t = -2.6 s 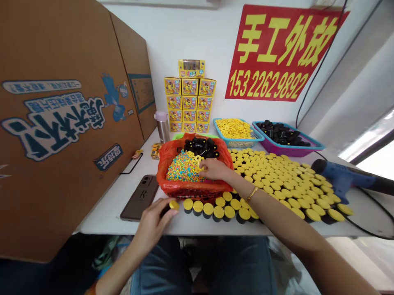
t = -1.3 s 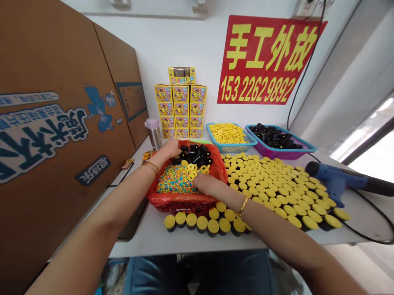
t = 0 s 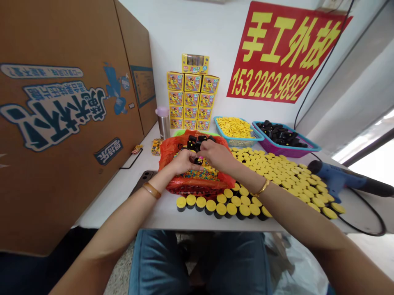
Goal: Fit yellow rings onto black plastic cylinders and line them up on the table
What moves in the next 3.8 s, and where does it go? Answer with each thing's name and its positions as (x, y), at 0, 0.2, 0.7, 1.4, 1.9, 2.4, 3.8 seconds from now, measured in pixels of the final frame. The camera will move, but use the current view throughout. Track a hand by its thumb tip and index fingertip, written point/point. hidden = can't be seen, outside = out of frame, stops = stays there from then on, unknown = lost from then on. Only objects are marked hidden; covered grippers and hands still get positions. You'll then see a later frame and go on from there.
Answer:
black plastic cylinder: (196, 160) (196, 160) (189, 152) (193, 152) (193, 152) (195, 155) (198, 152)
left hand: (204, 171)/(195, 166) (204, 170)/(198, 164) (196, 156)/(193, 149) (202, 160)/(197, 145) (203, 157)/(199, 153) (207, 164)/(204, 155) (205, 153)/(201, 149)
right hand: (203, 155)/(197, 157) (205, 155)/(200, 155) (201, 170)/(200, 166) (198, 150)/(198, 149) (199, 148)/(200, 151) (196, 152)/(199, 156) (198, 147)/(200, 158)

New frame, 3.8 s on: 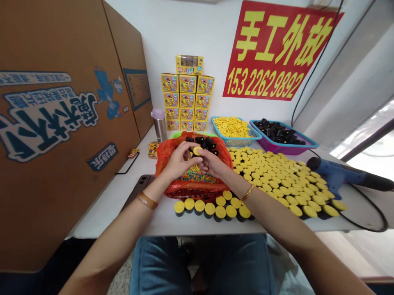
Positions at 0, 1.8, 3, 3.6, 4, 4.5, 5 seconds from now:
black plastic cylinder: (195, 154) (168, 212) stops
black plastic cylinder: hidden (186, 153) (184, 155) (184, 156) (190, 162) (189, 161) (188, 157)
yellow ring cap: (197, 151) (167, 207) stops
small pink tool: hidden hidden (204, 177) (193, 160) (192, 160) (202, 170) (202, 177)
left hand: (202, 155)/(198, 152) (196, 159)/(195, 149) (194, 158)/(190, 152) (192, 161)/(189, 152) (198, 171)/(196, 163) (197, 170)/(196, 159) (195, 164)/(194, 156)
right hand: (195, 149)/(197, 160) (201, 174)/(199, 178) (207, 178)/(206, 178) (192, 165)/(193, 160) (195, 159)/(192, 159) (203, 171)/(201, 170) (204, 170)/(199, 168)

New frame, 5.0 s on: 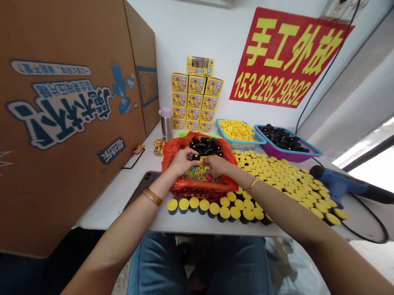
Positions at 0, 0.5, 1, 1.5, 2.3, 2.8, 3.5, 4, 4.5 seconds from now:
black plastic cylinder: (194, 157) (198, 159) (196, 158) (197, 151) (198, 157) (201, 158) (199, 156) (200, 162) (206, 216)
yellow ring cap: hidden (205, 155) (204, 157) (204, 150) (200, 155) (202, 156) (199, 150) (200, 157) (207, 213)
left hand: (201, 163)/(200, 155) (204, 166)/(202, 151) (205, 161)/(203, 155) (206, 157)/(203, 147) (209, 165)/(205, 148) (211, 161)/(203, 150) (200, 143)/(198, 159) (212, 166)/(206, 160) (206, 224)/(216, 219)
right hand: (208, 170)/(203, 168) (204, 153)/(206, 153) (204, 151)/(204, 152) (200, 149)/(201, 158) (200, 149)/(206, 165) (201, 151)/(207, 164) (201, 145)/(200, 160) (206, 145)/(204, 161) (206, 179)/(206, 178)

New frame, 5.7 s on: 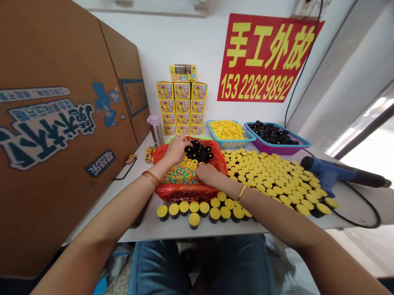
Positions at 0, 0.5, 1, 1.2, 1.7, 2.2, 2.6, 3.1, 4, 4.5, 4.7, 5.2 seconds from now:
black plastic cylinder: hidden (175, 157) (189, 166) (188, 167) (188, 161) (186, 161) (187, 160) (186, 162) (187, 159) (189, 160) (191, 161) (188, 173)
yellow ring cap: hidden hidden hidden hidden hidden (202, 172) (193, 157) (192, 161) (193, 155) (192, 156) (191, 158) (189, 169)
small pink tool: hidden (190, 166) (191, 164) (192, 167) (193, 175) stops
left hand: (186, 152)/(192, 147) (184, 161)/(180, 155) (196, 175)/(189, 169) (196, 176)/(190, 168) (192, 164)/(190, 160) (191, 166)/(187, 156) (193, 166)/(187, 148) (194, 166)/(190, 163) (197, 164)/(195, 153) (195, 159)/(192, 152) (192, 152)/(193, 159) (200, 177)/(195, 169)
right hand: (200, 172)/(198, 176) (188, 168)/(190, 163) (192, 160)/(189, 162) (190, 160)/(189, 162) (205, 183)/(207, 175) (203, 173)/(200, 170) (194, 156)/(195, 156) (190, 154)/(191, 163) (192, 149)/(194, 163) (189, 155)/(196, 163) (188, 151)/(192, 162) (194, 149)/(191, 163)

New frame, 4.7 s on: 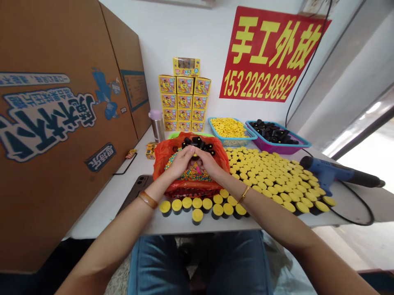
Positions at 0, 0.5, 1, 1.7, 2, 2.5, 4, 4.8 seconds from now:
black plastic cylinder: (195, 157) (193, 169) (188, 219) stops
yellow ring cap: (195, 154) (194, 165) (188, 215) stops
left hand: (197, 148)/(197, 155) (206, 173)/(200, 165) (191, 227)/(194, 210) (194, 156)/(198, 152) (194, 157)/(196, 153) (191, 149)/(194, 144) (188, 156)/(192, 156) (201, 168)/(193, 165)
right hand: (193, 147)/(196, 158) (198, 145)/(195, 160) (198, 173)/(196, 171) (200, 174)/(198, 178) (191, 176)/(191, 173) (190, 178)/(186, 176) (197, 176)/(196, 181) (196, 156)/(192, 158)

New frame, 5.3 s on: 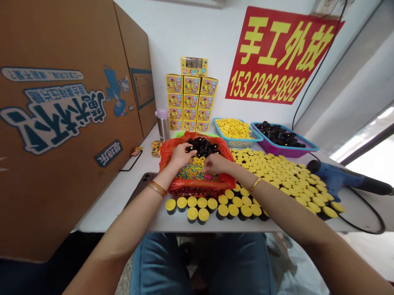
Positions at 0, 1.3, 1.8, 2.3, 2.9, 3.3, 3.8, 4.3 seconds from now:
black plastic cylinder: (190, 150) (193, 150) (193, 150) (194, 150) (199, 152) (201, 152) (194, 151) (194, 149)
left hand: (197, 153)/(195, 148) (201, 158)/(197, 145) (200, 155)/(201, 148) (202, 155)/(202, 149) (201, 140)/(202, 150) (203, 142)/(204, 153) (203, 154)/(199, 151) (204, 153)/(201, 147)
right hand: (207, 170)/(206, 170) (199, 150)/(196, 153) (197, 153)/(199, 149) (200, 145)/(201, 151) (200, 139)/(198, 155) (204, 138)/(196, 155) (197, 148)/(199, 148) (200, 149)/(200, 147)

